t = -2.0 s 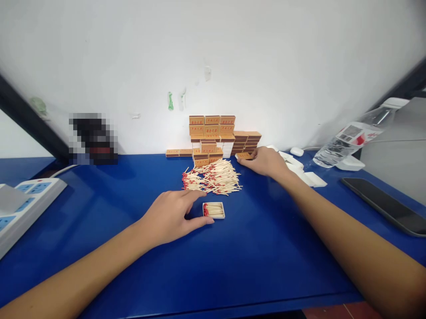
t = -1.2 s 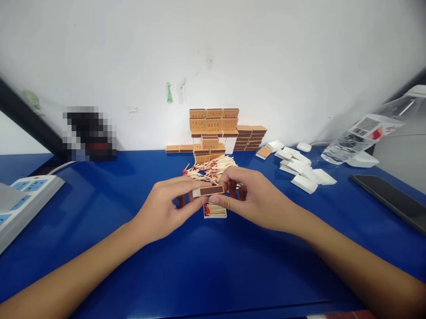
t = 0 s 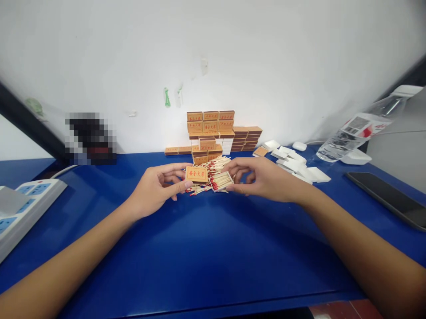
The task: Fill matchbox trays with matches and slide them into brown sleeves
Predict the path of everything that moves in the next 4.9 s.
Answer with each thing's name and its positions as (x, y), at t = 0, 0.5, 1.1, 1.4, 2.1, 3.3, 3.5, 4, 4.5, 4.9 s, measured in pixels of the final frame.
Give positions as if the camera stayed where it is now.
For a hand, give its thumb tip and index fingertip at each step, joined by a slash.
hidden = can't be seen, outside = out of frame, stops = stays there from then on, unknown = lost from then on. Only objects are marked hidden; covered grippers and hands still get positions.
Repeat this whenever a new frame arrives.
brown matchbox sleeve: (196, 175) (196, 175) (195, 172) (195, 170) (193, 171) (202, 176) (202, 177) (202, 178) stops
white tray full of matches: (222, 181) (222, 178) (220, 172) (218, 169) (216, 170) (223, 175) (223, 174) (224, 174) (223, 175) (221, 179)
left hand: (195, 185)/(194, 167) (192, 184)/(193, 165) (192, 184)/(194, 164) (190, 181)/(192, 162) (188, 175)/(189, 162) (200, 185)/(197, 168) (201, 185)/(197, 168) (203, 189)/(199, 167) (203, 192)/(201, 166) (204, 192)/(202, 167)
right hand: (228, 191)/(224, 178) (230, 186)/(221, 171) (222, 180)/(221, 165) (219, 178)/(221, 162) (217, 176)/(220, 163) (215, 173)/(214, 173) (215, 173)/(214, 172) (216, 172)/(215, 172) (216, 173)/(211, 170) (226, 171)/(212, 157)

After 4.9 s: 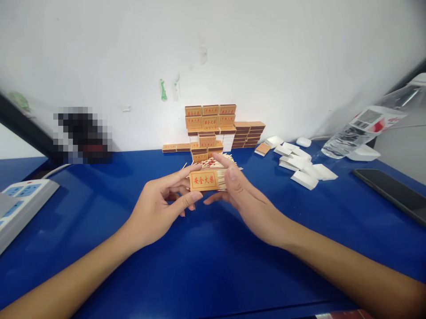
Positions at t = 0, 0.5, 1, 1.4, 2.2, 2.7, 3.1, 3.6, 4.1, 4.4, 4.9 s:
brown matchbox sleeve: (203, 181) (202, 177) (161, 151) (153, 143) (181, 142) stops
white matchbox tray: hidden hidden hidden hidden hidden hidden (287, 162) (222, 215) (219, 227) (222, 239) (225, 240)
left hand: (202, 194)/(201, 165) (204, 192)/(197, 164) (164, 154)/(160, 146) (157, 146)/(151, 142) (181, 145)/(177, 144) (178, 156)/(173, 157) (185, 181)/(183, 180) (216, 229)/(202, 212) (215, 240)/(201, 228) (222, 259)/(202, 240) (221, 258)/(202, 240)
right hand: (226, 170)/(211, 155) (221, 176)/(201, 159) (213, 182)/(206, 170) (215, 182)/(208, 179) (213, 189)/(208, 189) (261, 145)/(262, 148) (281, 165)/(292, 162) (224, 222)/(228, 221) (196, 193)/(202, 189) (190, 194)/(195, 189) (196, 197)/(201, 192)

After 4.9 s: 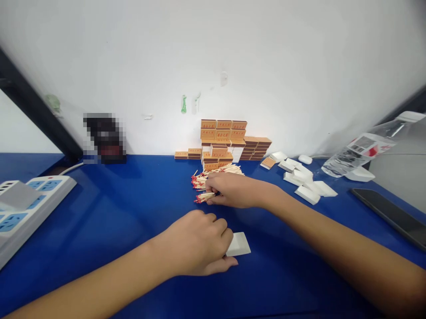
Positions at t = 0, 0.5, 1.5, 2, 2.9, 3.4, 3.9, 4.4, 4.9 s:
white matchbox tray: (238, 245) (232, 234) (221, 212) (223, 214) (223, 217) stops
bunch of red-tipped matches: (205, 197) (209, 197) (234, 197) (225, 212) (223, 219) (223, 222) stops
left hand: (234, 262)/(216, 244) (230, 249)/(213, 234) (219, 221)/(211, 209) (220, 222)/(210, 211) (223, 227)/(212, 217) (224, 228)/(213, 218) (224, 225)/(212, 215) (224, 225)/(213, 214) (222, 228)/(213, 216)
right hand: (209, 202)/(214, 198) (217, 199)/(223, 200) (236, 198)/(240, 200) (232, 213)/(231, 210) (233, 219)/(233, 223) (228, 220)/(229, 223) (235, 218)/(234, 222) (239, 212)/(239, 219) (258, 212)/(251, 217)

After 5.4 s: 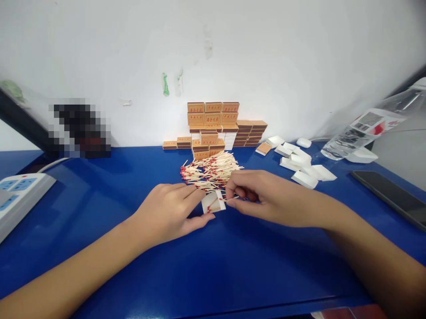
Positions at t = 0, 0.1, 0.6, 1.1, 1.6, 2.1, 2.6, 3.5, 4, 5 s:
white matchbox tray: (213, 203) (211, 205) (211, 210) (211, 210) (212, 210) (215, 229) (213, 226) (212, 211) stops
few red-tipped matches: (226, 199) (218, 205) (213, 207) hidden hidden hidden hidden hidden hidden hidden
bunch of red-tipped matches: hidden hidden hidden hidden hidden (222, 193) (231, 200) (212, 211) (214, 212) hidden
left hand: (211, 211)/(204, 198) (209, 210)/(202, 200) (207, 217)/(200, 209) (206, 214)/(201, 207) (207, 217)/(200, 209) (207, 239)/(197, 229) (207, 236)/(199, 225) (208, 221)/(197, 213) (208, 220)/(198, 212) (208, 213)/(203, 203)
right hand: (231, 203)/(237, 206) (228, 205)/(233, 208) (222, 208)/(221, 211) (219, 213)/(220, 217) (223, 219)/(223, 222) (227, 194)/(222, 197) (234, 199)/(237, 200) (222, 210)/(224, 212) (229, 209)/(231, 211) (218, 207)/(219, 212)

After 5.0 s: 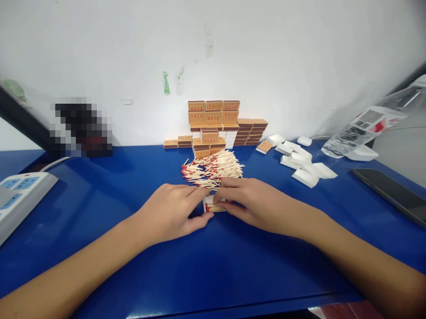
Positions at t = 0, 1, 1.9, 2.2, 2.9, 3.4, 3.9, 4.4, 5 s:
white matchbox tray: (214, 205) (213, 201) (214, 207) (216, 208) (220, 222) (216, 217) (214, 211) stops
bunch of red-tipped matches: hidden hidden hidden hidden (207, 192) (221, 190) (214, 209) (215, 210) hidden
left hand: (210, 210)/(205, 200) (208, 206)/(204, 195) (211, 214)/(207, 202) (212, 217)/(207, 204) (213, 234)/(204, 222) (209, 228)/(200, 219) (208, 221)/(199, 212) (209, 222)/(200, 212) (210, 220)/(202, 209)
right hand: (220, 203)/(221, 208) (222, 194)/(224, 199) (223, 204)/(225, 209) (227, 207)/(229, 212) (217, 191)/(221, 194) (225, 190)/(229, 194) (234, 204)/(229, 211) (228, 202)/(229, 204) (222, 207)/(224, 212)

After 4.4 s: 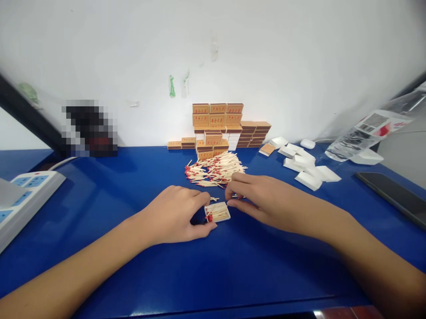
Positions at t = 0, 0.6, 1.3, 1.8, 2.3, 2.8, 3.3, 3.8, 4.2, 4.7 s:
white matchbox tray: (217, 213) (217, 213) (211, 215) (215, 214) (214, 211) (214, 213) (214, 224) (213, 210) stops
left hand: (212, 223)/(203, 213) (212, 221)/(204, 210) (213, 224)/(199, 216) (212, 222)/(200, 212) (211, 219)/(201, 208) (210, 221)/(200, 213) (209, 236)/(198, 224) (210, 221)/(197, 212) (210, 219)/(198, 210) (210, 217)/(201, 206)
right hand: (231, 203)/(232, 206) (225, 208)/(226, 214) (213, 216)/(215, 220) (221, 210)/(221, 212) (222, 210)/(223, 213) (220, 204)/(220, 208) (213, 196)/(218, 199) (227, 201)/(228, 207) stops

